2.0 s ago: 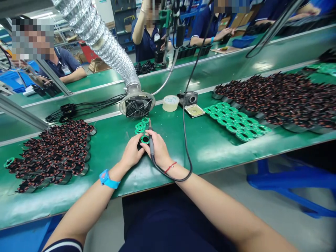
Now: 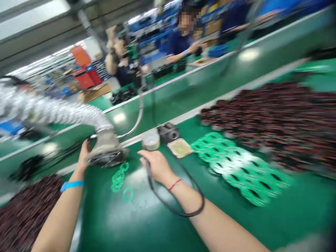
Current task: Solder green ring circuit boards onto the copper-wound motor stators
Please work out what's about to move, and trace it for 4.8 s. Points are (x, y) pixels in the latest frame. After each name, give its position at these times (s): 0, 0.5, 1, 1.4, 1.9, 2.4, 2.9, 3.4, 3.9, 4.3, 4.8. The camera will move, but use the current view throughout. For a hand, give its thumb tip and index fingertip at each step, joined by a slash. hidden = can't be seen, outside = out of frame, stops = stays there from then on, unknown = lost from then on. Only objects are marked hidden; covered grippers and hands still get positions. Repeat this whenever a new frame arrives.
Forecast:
soldering iron: (148, 165) (148, 166) (136, 193) (134, 196) (141, 205) (160, 207) (158, 208) (151, 214) (138, 209) (131, 215) (142, 210)
copper-wound motor stator: hidden (62, 193) (104, 202) (106, 198) (117, 208) (115, 204) (117, 204) (117, 204) (117, 214) (119, 215) (123, 217)
green ring circuit board: (128, 195) (128, 195) (129, 197) (126, 197) (121, 199) (121, 199) (121, 199) (121, 199) (124, 201) (127, 205) (132, 210)
left hand: (102, 140)/(97, 135) (66, 196)/(62, 194) (95, 210)/(101, 197) (114, 205)/(108, 190) (119, 219)/(122, 195) (122, 214)/(118, 195) (123, 214)/(118, 196) (123, 213)/(119, 196) (122, 227)/(121, 203) (117, 216)/(119, 207) (117, 226)/(115, 239)
right hand: (142, 159)/(138, 155) (140, 166)/(138, 159) (130, 200)/(127, 185) (128, 201)/(123, 187) (131, 200)/(127, 186) (143, 202)/(141, 200) (142, 203)/(141, 200) (139, 208)/(135, 195) (125, 203)/(127, 189) (120, 223)/(121, 198) (130, 219)/(131, 192)

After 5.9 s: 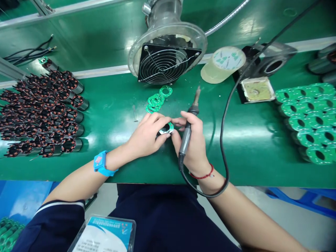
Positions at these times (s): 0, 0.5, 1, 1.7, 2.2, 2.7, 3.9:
soldering iron: (187, 131) (189, 134) (172, 125) (172, 133) (209, 143) (205, 140) (176, 138)
copper-wound motor stator: (165, 130) (164, 128) (160, 127) (159, 129) stops
green ring circuit board: (166, 128) (165, 126) (160, 124) stops
left hand: (166, 132)/(172, 122) (168, 132)/(174, 118) (151, 129)/(150, 130) (156, 124)/(151, 126) (149, 123)/(148, 126) (147, 123)/(147, 127) (150, 123)/(150, 125)
right hand: (173, 131)/(179, 113) (172, 133)/(178, 118) (154, 131)/(158, 114) (163, 134)/(156, 118) (182, 137)/(177, 129) (180, 134)/(176, 118) (163, 133)/(158, 122)

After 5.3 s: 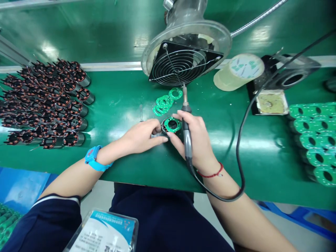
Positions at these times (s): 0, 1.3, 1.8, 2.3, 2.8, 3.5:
soldering iron: (186, 133) (221, 153) (221, 153) (191, 137) (187, 140) (183, 135)
copper-wound motor stator: (168, 128) (167, 130) (166, 130) (164, 128) (161, 126) (162, 121)
green ring circuit board: (172, 125) (168, 127) (167, 127) (165, 126) (162, 123) (164, 118)
left hand: (163, 137)/(159, 134) (156, 123)/(155, 127) (155, 124)/(155, 127) (163, 132)/(163, 119) (167, 132)/(167, 117) (164, 133)/(169, 121)
right hand: (168, 133)/(174, 112) (197, 144)/(187, 132) (194, 144)/(192, 129) (170, 133)/(179, 112) (174, 129)/(176, 117) (169, 127)/(177, 112)

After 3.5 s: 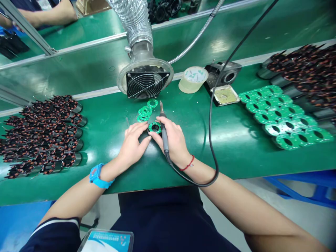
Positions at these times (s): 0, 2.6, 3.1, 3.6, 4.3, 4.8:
soldering iron: (164, 136) (203, 105) (202, 110) (164, 115) (171, 129) (154, 152)
copper-wound motor stator: (154, 130) (59, 96) stops
green ring circuit board: (155, 127) (55, 92) stops
copper-wound motor stator: hidden hidden hidden hidden (128, 152) (136, 151)
green ring circuit board: hidden hidden hidden hidden (157, 126) (154, 134)
right hand: (151, 131)/(155, 119) (193, 100)/(191, 92) (190, 100)/(189, 93) (157, 117)/(158, 108) (160, 133)/(159, 122) (148, 156)/(142, 145)

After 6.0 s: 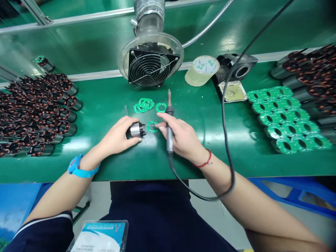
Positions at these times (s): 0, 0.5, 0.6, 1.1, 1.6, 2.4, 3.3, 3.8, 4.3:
soldering iron: (170, 131) (202, 140) (203, 140) (203, 140) (202, 141) (180, 132) (158, 138) (163, 132) (164, 133)
copper-wound motor stator: (137, 130) (141, 131) (141, 130) (141, 129) (141, 130) (142, 135) (143, 135) (147, 132) (151, 131)
left hand: (141, 138)/(142, 123) (144, 138)/(145, 124) (144, 138)/(145, 123) (144, 137)/(144, 123) (144, 137)/(144, 123) (147, 144)/(149, 126) (133, 135)/(144, 127) (144, 138)/(151, 130) (147, 134)/(148, 130)
right hand: (160, 129)/(154, 117) (180, 135)/(174, 134) (180, 134)/(175, 133) (179, 134)/(174, 132) (178, 135)/(175, 131) (161, 125)/(165, 114) (145, 143)/(146, 124) (151, 135)/(150, 119) (151, 135)/(148, 120)

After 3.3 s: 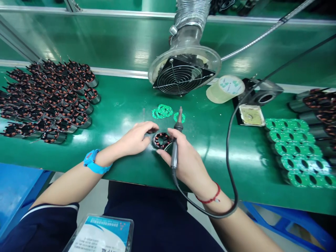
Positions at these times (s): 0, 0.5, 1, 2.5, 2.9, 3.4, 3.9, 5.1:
soldering iron: (175, 147) (184, 142) (183, 143) (193, 144) (180, 138) (194, 146) (221, 157) (185, 138)
copper-wound motor stator: (161, 141) (165, 139) (168, 138) (170, 139) (169, 134) stops
green ring circuit board: (174, 136) (173, 138) (172, 136) (172, 136) (170, 132) stops
left hand: (148, 138)/(160, 132) (159, 144)/(166, 137) (162, 140)/(164, 136) (167, 146)/(176, 126) (160, 132)/(160, 134) (159, 128)/(157, 131) (156, 129)/(156, 131) (158, 131)/(161, 131)
right hand: (159, 149)/(165, 131) (169, 143)/(172, 126) (168, 142)/(169, 127) (176, 143)/(181, 128) (165, 138)/(168, 123) (176, 139)/(176, 127) (199, 151)/(189, 142) (168, 140)/(172, 120)

